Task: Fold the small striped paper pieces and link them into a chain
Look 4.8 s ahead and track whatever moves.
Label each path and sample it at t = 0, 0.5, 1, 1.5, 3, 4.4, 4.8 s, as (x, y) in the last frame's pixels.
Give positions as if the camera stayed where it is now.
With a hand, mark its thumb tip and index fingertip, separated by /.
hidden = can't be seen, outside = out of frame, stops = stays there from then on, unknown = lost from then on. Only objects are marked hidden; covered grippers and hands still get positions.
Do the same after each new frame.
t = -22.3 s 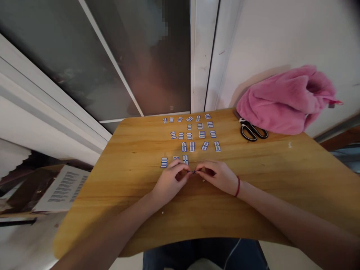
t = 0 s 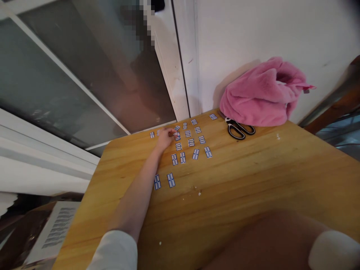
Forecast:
bunch of blue-and-white striped paper pieces: (177, 136) (177, 133) (159, 162) (178, 173) (181, 175) stops
left hand: (177, 136)/(176, 134) (177, 133)/(176, 132) (158, 160)/(157, 159) (179, 174)/(176, 174) (178, 176)/(182, 179) (179, 178)/(183, 169) (178, 178)/(180, 169)

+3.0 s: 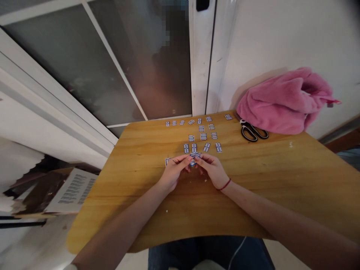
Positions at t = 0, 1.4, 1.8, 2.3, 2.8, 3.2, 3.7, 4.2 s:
bunch of blue-and-white striped paper pieces: (194, 159) (195, 159) (194, 158) (193, 159) (191, 159) (189, 160) (185, 125) (189, 127)
left hand: (192, 158)/(194, 163) (193, 160)/(196, 155) (192, 159)/(194, 154) (187, 158)/(191, 153) (188, 156)/(187, 155) (193, 160)/(191, 156) (187, 125)/(184, 126) (193, 126)/(191, 125)
right hand: (195, 158)/(194, 163) (195, 160)/(195, 165) (195, 159)/(195, 164) (194, 160)/(193, 163) (193, 160)/(194, 165) stops

